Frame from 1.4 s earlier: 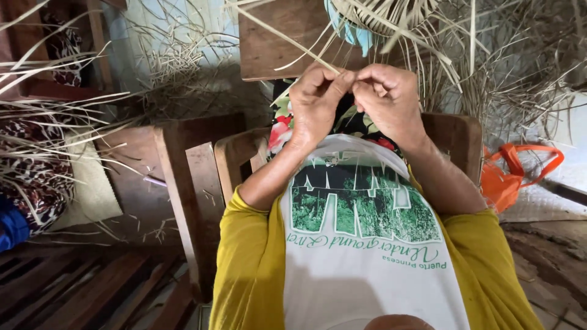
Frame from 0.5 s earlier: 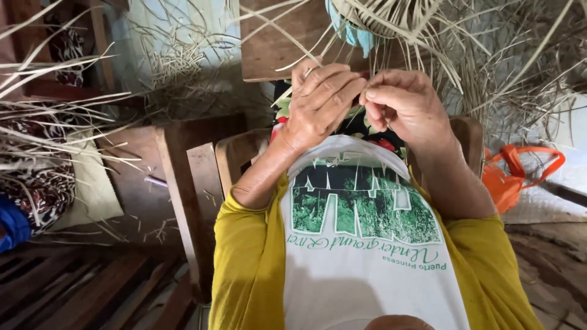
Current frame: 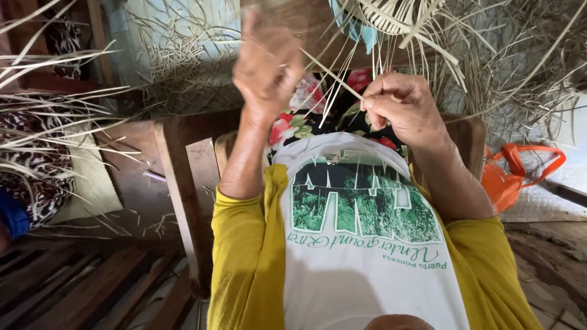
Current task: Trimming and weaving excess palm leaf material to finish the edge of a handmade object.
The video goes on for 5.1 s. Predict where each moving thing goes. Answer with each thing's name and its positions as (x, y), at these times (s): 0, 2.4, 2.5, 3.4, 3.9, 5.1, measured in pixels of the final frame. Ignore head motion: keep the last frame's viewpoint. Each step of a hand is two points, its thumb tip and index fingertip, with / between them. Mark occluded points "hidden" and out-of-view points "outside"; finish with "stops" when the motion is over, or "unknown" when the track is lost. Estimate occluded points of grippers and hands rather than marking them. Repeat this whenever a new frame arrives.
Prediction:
thin dried palm leaf strip: (326, 71) (315, 48) (312, 47) (345, 66) (358, 79) (336, 75)
left hand: (286, 52)/(299, 57) (282, 35)/(336, 48) (371, 81)/(375, 74) (302, 54)/(312, 62) (330, 52)/(343, 56) (275, 28)/(283, 31)
right hand: (366, 99)/(363, 108) (374, 86)/(368, 91) (375, 87)/(371, 95) (395, 128)/(379, 100) (376, 96)/(374, 100) (389, 111)/(388, 115)

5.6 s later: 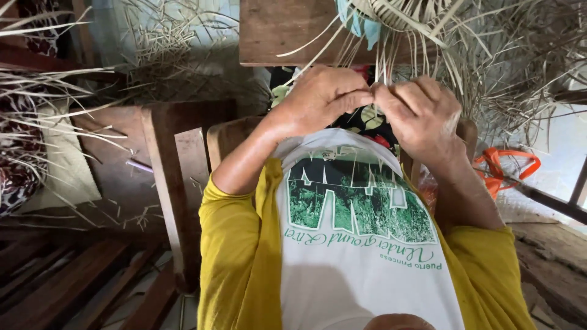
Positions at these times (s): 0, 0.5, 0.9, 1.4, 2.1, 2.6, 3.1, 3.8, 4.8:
thin dried palm leaf strip: (371, 88) (363, 101) (357, 70) (362, 93) (375, 97) (381, 64) (361, 37) outside hidden
woven palm leaf piece with loose strands: (404, 9) (404, 9) (404, 9) (404, 9) (404, 9) (404, 9) (404, 9) (404, 9) outside
left hand: (371, 96)/(359, 106) (343, 87)/(351, 98) (279, 60)/(286, 69) (332, 69)/(345, 81) (357, 91)/(357, 104) (245, 32)/(254, 36) (323, 40)/(324, 50) (329, 24)/(324, 35) (307, 49)/(298, 45)
right hand: (390, 87)/(379, 90) (381, 107)/(375, 113) (428, 129)/(421, 126) (392, 112)/(402, 140) (380, 96)/(384, 94) (511, 104)/(504, 104) (405, 32)/(401, 50) outside outside

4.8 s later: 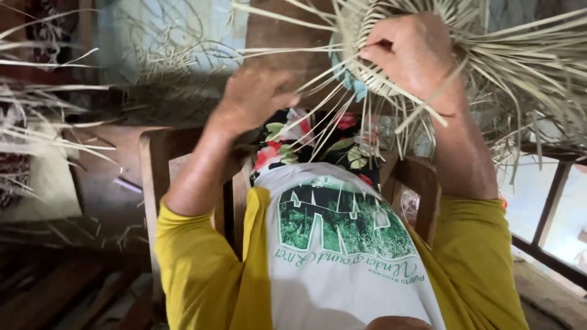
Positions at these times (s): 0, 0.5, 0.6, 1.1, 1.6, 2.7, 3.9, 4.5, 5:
woven palm leaf piece with loose strands: (404, 39) (414, 39) (413, 37) (409, 37) (404, 35) (407, 35) (408, 34) (415, 34) (406, 34)
left hand: (303, 104)/(295, 98) (348, 57)/(348, 56) (348, 56)/(349, 57) (348, 55)/(349, 57) (349, 54)/(347, 48) (348, 55)/(341, 59) (353, 53)/(355, 51) stops
right hand: (357, 47)/(363, 50) (354, 49)/(362, 57) (357, 50)/(371, 46) (356, 83)/(365, 98) (363, 62)/(366, 65) (345, 42)/(350, 38) (344, 35)/(353, 35) (360, 42)/(353, 38) (363, 52)/(366, 64)

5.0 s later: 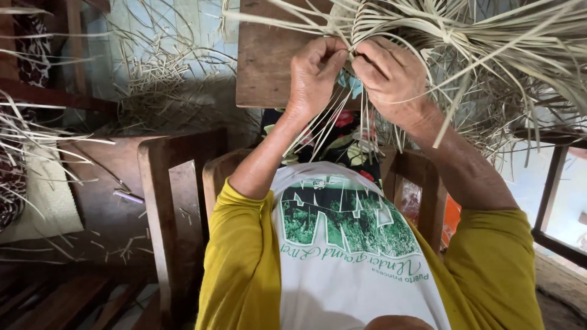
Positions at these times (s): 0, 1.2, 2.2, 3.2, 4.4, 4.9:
woven palm leaf piece with loose strands: (399, 33) (402, 37) (407, 70) (402, 69) (402, 50) (379, 47)
left hand: (344, 53)/(347, 53) (348, 44)/(332, 67) (346, 47)/(332, 66) (332, 45)/(330, 53) (345, 49)/(332, 64) (324, 92)/(322, 95)
right hand: (355, 52)/(359, 64) (370, 69)/(378, 82) (378, 115)/(371, 117) (471, 207)/(464, 206) (391, 195)/(393, 207) (341, 124)/(338, 96)

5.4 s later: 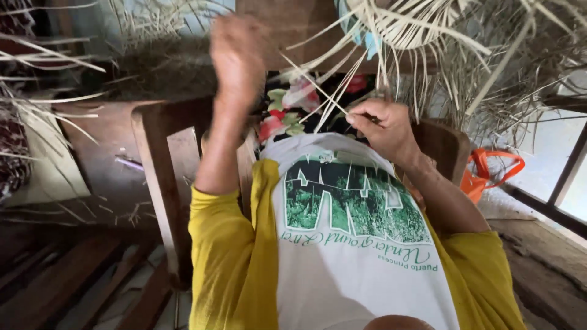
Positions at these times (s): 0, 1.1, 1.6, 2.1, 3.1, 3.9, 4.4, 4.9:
woven palm leaf piece with loose strands: (408, 16) (408, 16) outside outside outside (456, 4) (449, 9) (444, 6)
thin dried palm leaf strip: (314, 83) (241, 80) hidden hidden hidden hidden hidden hidden
left hand: (231, 28)/(256, 42) (168, 15)/(176, 25) (357, 33)/(354, 24) (364, 27)/(359, 29) (354, 21)/(351, 36) (356, 32)/(358, 39) (357, 31)/(351, 44) (356, 34)/(357, 35)
right hand: (348, 114)/(347, 118) (406, 160)/(382, 138) (379, 45)/(380, 30) (374, 49)/(370, 42) (360, 33)/(370, 31) (382, 59)/(366, 46) (464, 10)/(435, 47) (354, 34)/(363, 24)

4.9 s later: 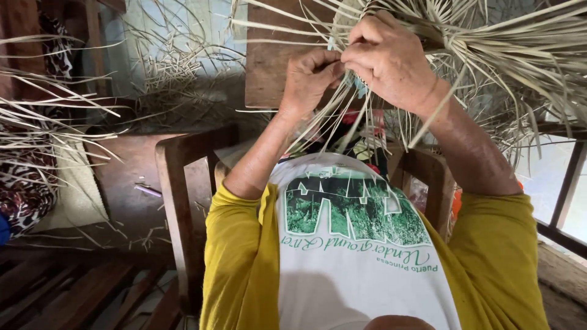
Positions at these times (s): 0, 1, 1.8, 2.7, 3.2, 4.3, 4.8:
left hand: (344, 64)/(345, 64) (347, 61)/(340, 71) (349, 56)/(338, 73) (349, 61)/(344, 64) (345, 59)/(343, 66) (351, 51)/(335, 70) (352, 56)/(347, 64)
right hand: (343, 64)/(350, 56) (343, 54)/(337, 42) (358, 59)/(356, 45) (337, 26)/(339, 30) (329, 36)/(341, 42) (371, 76)/(355, 77) (391, 36)/(406, 50)

